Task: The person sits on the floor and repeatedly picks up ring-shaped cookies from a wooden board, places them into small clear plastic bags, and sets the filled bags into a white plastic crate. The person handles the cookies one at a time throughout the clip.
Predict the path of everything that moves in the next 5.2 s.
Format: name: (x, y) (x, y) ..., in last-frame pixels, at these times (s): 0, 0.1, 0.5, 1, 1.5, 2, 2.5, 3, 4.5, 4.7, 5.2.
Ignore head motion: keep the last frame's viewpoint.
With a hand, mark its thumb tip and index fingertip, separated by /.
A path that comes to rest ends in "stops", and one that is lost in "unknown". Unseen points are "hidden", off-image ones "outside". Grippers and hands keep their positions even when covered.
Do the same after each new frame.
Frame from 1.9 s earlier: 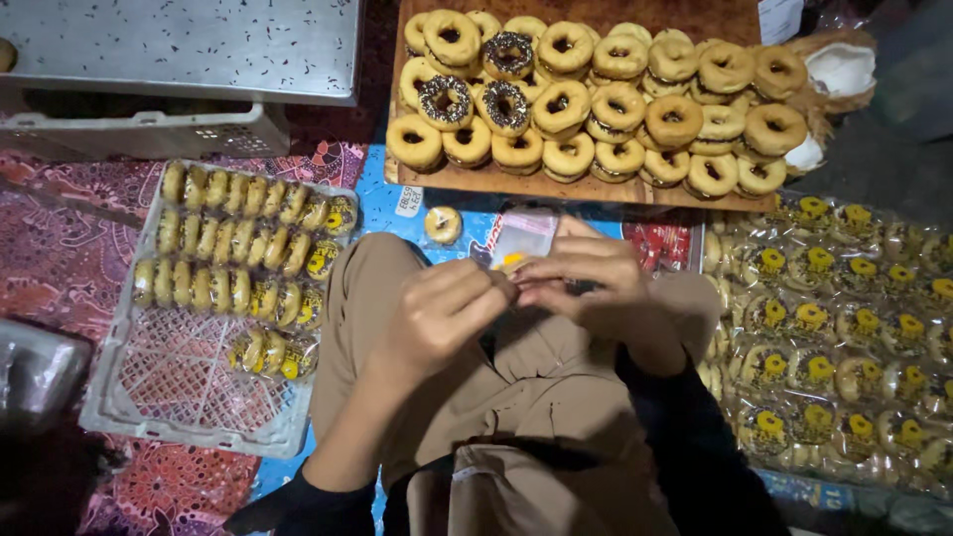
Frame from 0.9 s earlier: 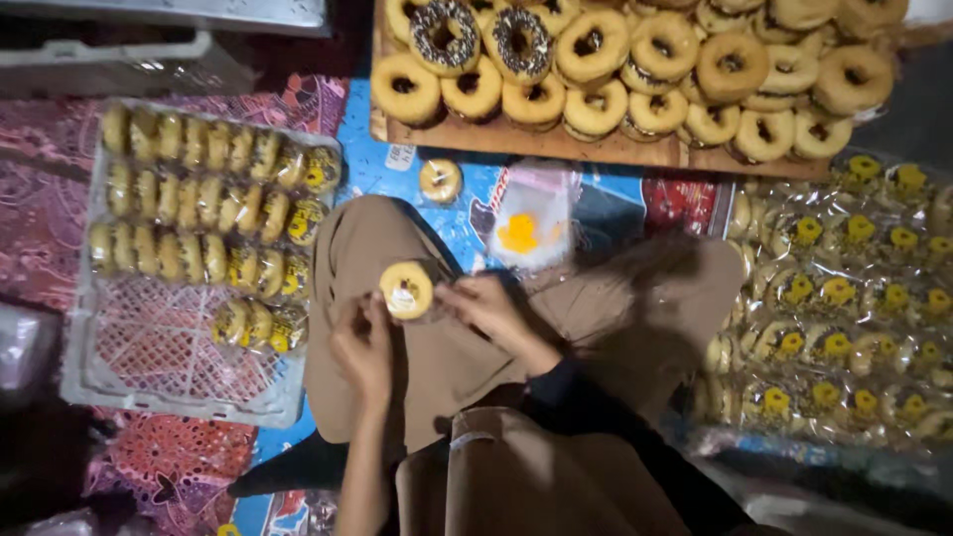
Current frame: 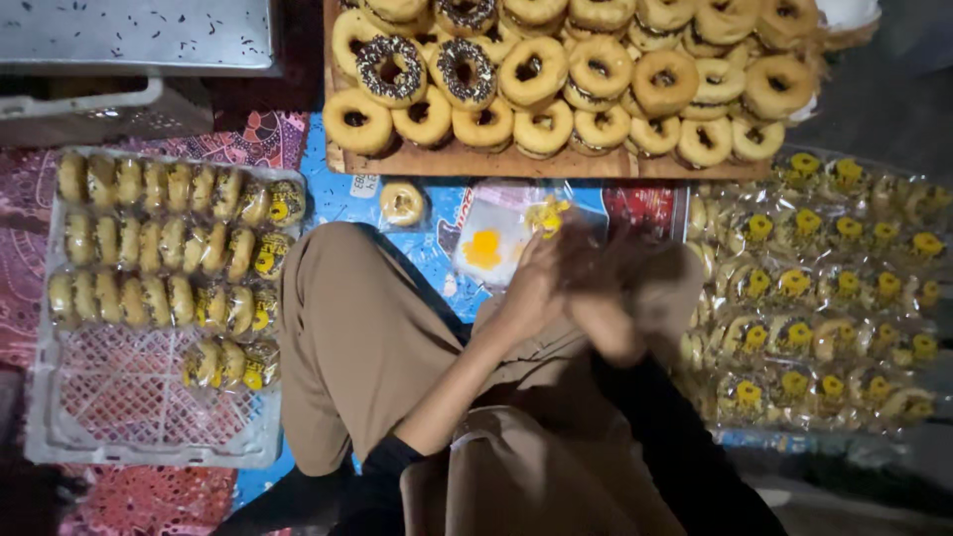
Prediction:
wrapped ring cookie: (401, 204) (401, 204) (401, 204) (401, 204) (401, 204) (401, 204) (401, 204) (401, 204) (401, 204) (404, 216) (412, 247)
ring cookie with sprinkles: (533, 70) (533, 70) (528, 66) (491, 254) (477, 266) (407, 239) (458, 255) (467, 277) (369, 288) (391, 202) (416, 256)
clear bag with yellow logo: (548, 223) (567, 203) (361, 216) (422, 218) (429, 224) (372, 219) (429, 245) (467, 270) (372, 290) (394, 205) (419, 255)
left hand: (565, 278)/(563, 251) (530, 275)/(516, 228) (320, 197)/(338, 191) (390, 213)/(406, 183) (390, 199)/(396, 181) (371, 206)/(380, 168) (428, 236)/(434, 186) (430, 231)/(436, 207) (351, 286)/(353, 294) (392, 207)/(370, 217) (432, 262)/(387, 220)
right hand: (550, 263)/(548, 245) (534, 273)/(531, 250) (528, 95)/(529, 48) (498, 266)/(522, 224) (495, 278)/(516, 234) (442, 255)/(444, 223) (501, 239)/(502, 222) (491, 254)/(481, 239) (393, 269)/(395, 281) (401, 210)/(410, 213) (424, 232)/(416, 211)

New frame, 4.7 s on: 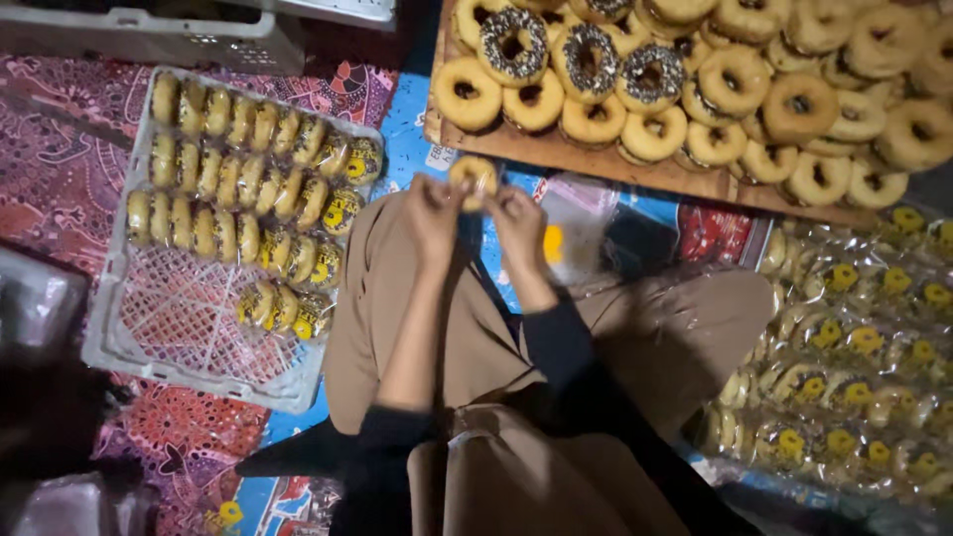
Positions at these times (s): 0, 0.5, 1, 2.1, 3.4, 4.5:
wrapped ring cookie: hidden (476, 219) (308, 311) (246, 298) stops
wrapped ring cookie: (478, 195) (481, 229) (320, 314) (222, 292) stops
ring cookie with sprinkles: (472, 180) (488, 239) (338, 315) (199, 287) stops
ring cookie with sprinkles: (733, 80) (733, 80) (733, 80) (733, 80) (733, 80) (574, 209)
clear bag with yellow logo: (472, 183) (488, 239) (338, 315) (199, 287) stops
clear bag with yellow logo: hidden hidden hidden (555, 229) (681, 240) (563, 203)
left hand: (467, 184)/(443, 190) (499, 248)/(461, 196) (352, 311)/(297, 295) (687, 424)/(669, 402) (644, 301)/(658, 285) (523, 183)/(548, 150)
right hand: (475, 189)/(483, 194) (494, 215)/(487, 192) (428, 350)/(404, 249) (575, 165)/(582, 174) (583, 287)/(602, 273) (577, 258)/(598, 226)

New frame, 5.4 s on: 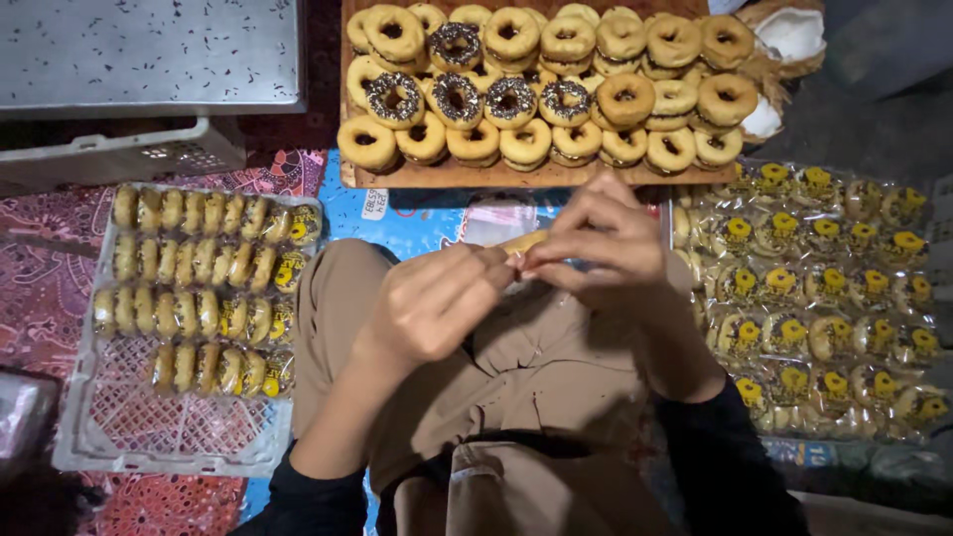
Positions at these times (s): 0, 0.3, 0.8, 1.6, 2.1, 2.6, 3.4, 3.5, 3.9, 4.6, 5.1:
ring cookie with sprinkles: (524, 246) (466, 257) (384, 300) (421, 238) (421, 238) (421, 238) (421, 238) (421, 238) (421, 238) (421, 238) hidden
ring cookie with sprinkles: (625, 98) (625, 98) (625, 98) (625, 98) (624, 105) (521, 268) (488, 238) (484, 262) (529, 260) (501, 253) (412, 250)
clear bag with yellow logo: (521, 253) (463, 256) (383, 302) (421, 238) (421, 238) (421, 238) (421, 238) (421, 238) (421, 238) (421, 238) hidden
clear bag with yellow logo: hidden hidden (491, 258) (527, 250) (446, 221) (463, 233) (487, 242) (484, 263) (531, 264) (501, 259) (410, 247)
left hand: (503, 277)/(508, 251) (428, 250)/(426, 234) (361, 294)/(358, 298) (551, 273)/(552, 258) (411, 204)/(421, 199) (420, 230)/(437, 210) (461, 240)/(435, 208) (462, 231)/(470, 215) (515, 287)/(516, 266) (472, 281)/(476, 261) (368, 210)/(372, 215)
right hand: (530, 266)/(541, 253) (554, 235)/(557, 205) (413, 294)/(419, 309) (531, 283)/(523, 265) (630, 146)/(629, 91) (506, 293)/(538, 249) (498, 252)/(499, 238) (499, 276)/(497, 257) (572, 231)/(556, 226) (503, 273)/(494, 253) (442, 224)/(439, 216)

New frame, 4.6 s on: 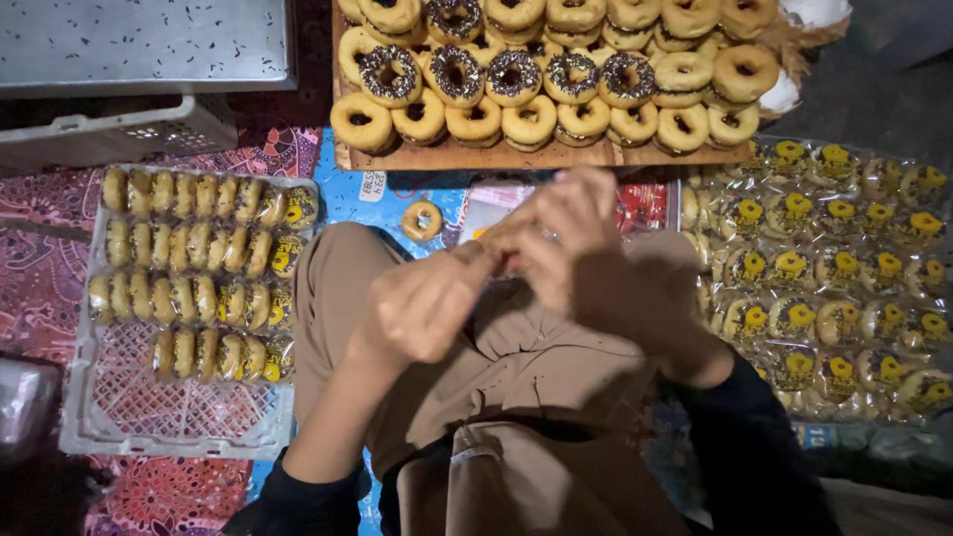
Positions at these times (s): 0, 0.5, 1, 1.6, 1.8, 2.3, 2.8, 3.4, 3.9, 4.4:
ring cookie with sprinkles: (503, 246) (411, 235) (423, 229) (418, 207) stops
ring cookie with sprinkles: (682, 71) (682, 71) (682, 71) (682, 71) (682, 71) (682, 71) (682, 82) (520, 254) (449, 218) (534, 306)
clear bag with yellow logo: (503, 250) (410, 231) (423, 231) (419, 210) stops
clear bag with yellow logo: hidden hidden (488, 245) (499, 243) (555, 237) (507, 226) (471, 247) (474, 230) (448, 218) (536, 298)
left hand: (473, 271)/(478, 250) (364, 193)/(369, 197) (408, 225)/(397, 235) (535, 245)/(541, 233) (536, 266)/(538, 257) (482, 201)/(484, 193) (438, 228)/(451, 224) (441, 218)/(465, 199) (473, 221)/(467, 164) (532, 267)/(521, 253)
right hand: (505, 260)/(496, 241) (442, 205)/(439, 197) (468, 243)/(478, 229) (526, 246)/(522, 236) (575, 261)/(572, 249) (556, 245)/(545, 210) (663, 106)/(707, 71) (519, 275)/(552, 240) (523, 239)/(517, 221) (577, 241)/(575, 213)

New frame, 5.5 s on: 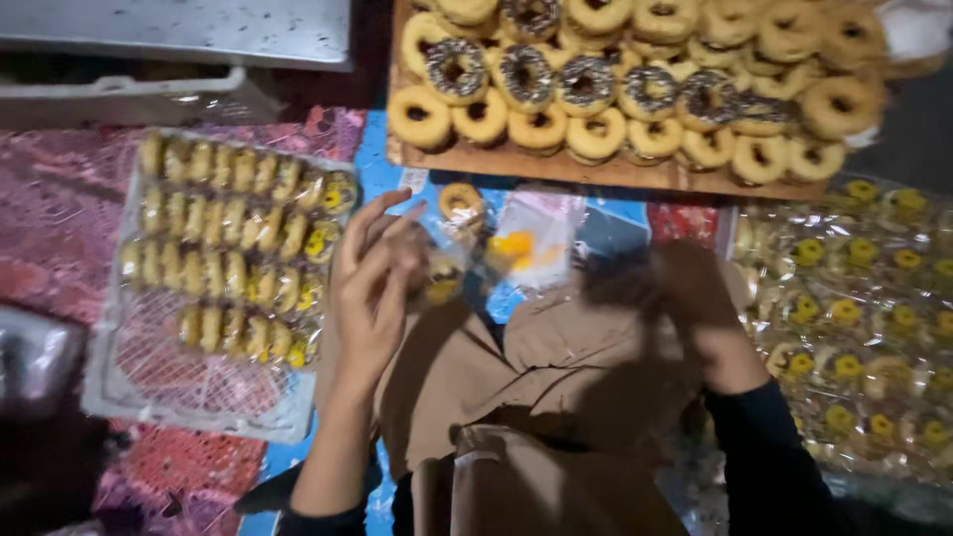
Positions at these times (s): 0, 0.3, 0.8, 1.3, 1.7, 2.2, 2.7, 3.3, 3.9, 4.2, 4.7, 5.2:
ring cookie with sprinkles: hidden hidden hidden hidden hidden hidden (422, 333) (219, 343) (193, 334) (178, 328) (154, 320) (154, 320)
ring cookie with sprinkles: (460, 203) (460, 203) (460, 203) hidden hidden hidden (436, 350) (200, 340) (164, 326) (143, 318) stops
ring cookie with sprinkles: (438, 280) (437, 257) (406, 244) (452, 208) (466, 205) (477, 220) (448, 369) (170, 343) (138, 326) (120, 317) stops
clear bag with yellow logo: hidden hidden hidden hidden hidden hidden (422, 333) (219, 343) (193, 334) (178, 328) (154, 320) (154, 320)
clear bag with yellow logo: (460, 205) (460, 205) (460, 205) hidden hidden hidden (437, 350) (200, 340) (164, 326) (143, 318) stops
clear bag with yellow logo: (441, 268) (437, 253) (405, 239) (452, 211) (466, 207) (477, 220) (448, 369) (169, 343) (137, 326) (120, 317) stops
clear bag with yellow logo: hidden hidden hidden hidden hidden hidden (515, 244) (515, 244) (529, 258) (523, 250) (562, 286) (568, 279)
left hand: (413, 258)/(419, 261) (400, 207)/(409, 215) (369, 218)/(370, 224) (446, 218)/(420, 225) (476, 199)/(438, 175) (502, 207)/(464, 197) (483, 383)/(405, 296) (242, 339)/(164, 345) (190, 299)/(106, 311) (159, 314)/(57, 338) (571, 245)/(573, 239) (576, 265)/(585, 253)
right hand: (589, 261)/(583, 219) (464, 237)/(458, 224) (452, 228)/(449, 227) (454, 221)/(475, 206) (458, 200)/(476, 193) (479, 204)/(478, 208) (454, 366)/(442, 298) (481, 295)/(484, 251) (564, 243)/(564, 230) (512, 224)/(526, 188) (569, 263)/(585, 214) (563, 306)/(574, 277)

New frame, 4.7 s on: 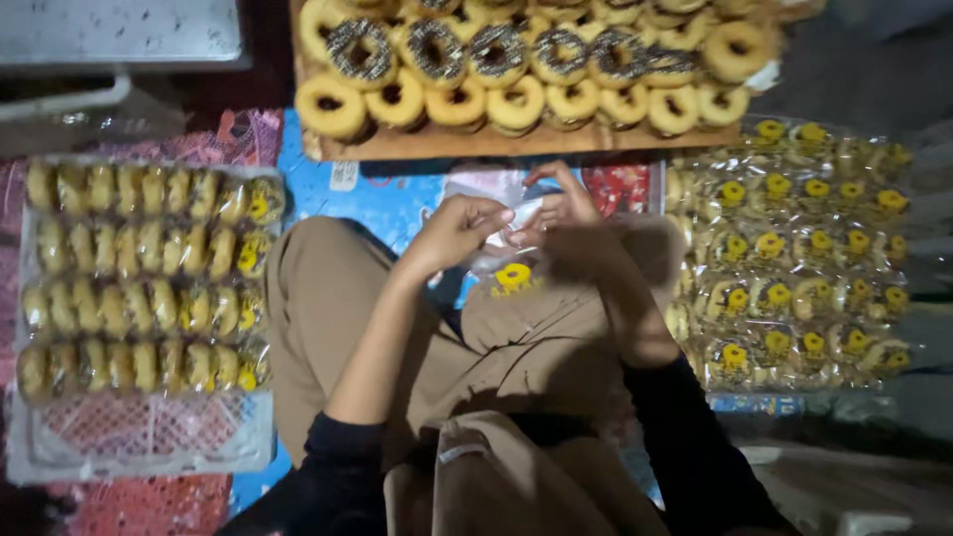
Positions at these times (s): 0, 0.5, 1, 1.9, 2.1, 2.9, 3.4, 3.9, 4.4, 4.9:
ring cookie with sprinkles: (734, 51) (734, 51) (739, 53) (530, 228) (463, 214) (508, 328) (515, 260) (361, 238) (402, 205) (396, 204)
clear bag with yellow logo: (511, 262) (518, 255) (463, 171) (481, 213) (451, 206) (509, 307) (514, 263) (363, 241) (403, 207) (396, 206)
clear bag with yellow logo: hidden hidden hidden hidden hidden hidden hidden (474, 216) (464, 230) (555, 205)
left hand: (513, 220)/(516, 214) (522, 239)/(530, 227) (417, 126)/(436, 123) (433, 203)/(439, 164) (422, 201)/(411, 146) (499, 243)/(500, 233) (478, 286)/(485, 269) (335, 235)/(327, 255) (391, 187)/(377, 180) (558, 256)/(555, 232)
right hand: (514, 238)/(522, 187) (516, 282)/(523, 252) (643, 96)/(695, 95) (534, 255)/(555, 199) (500, 266)/(501, 209) (536, 264)/(537, 248) (544, 233)/(549, 207) (393, 241)/(389, 244) (458, 218)/(465, 201) (504, 259)/(508, 233)

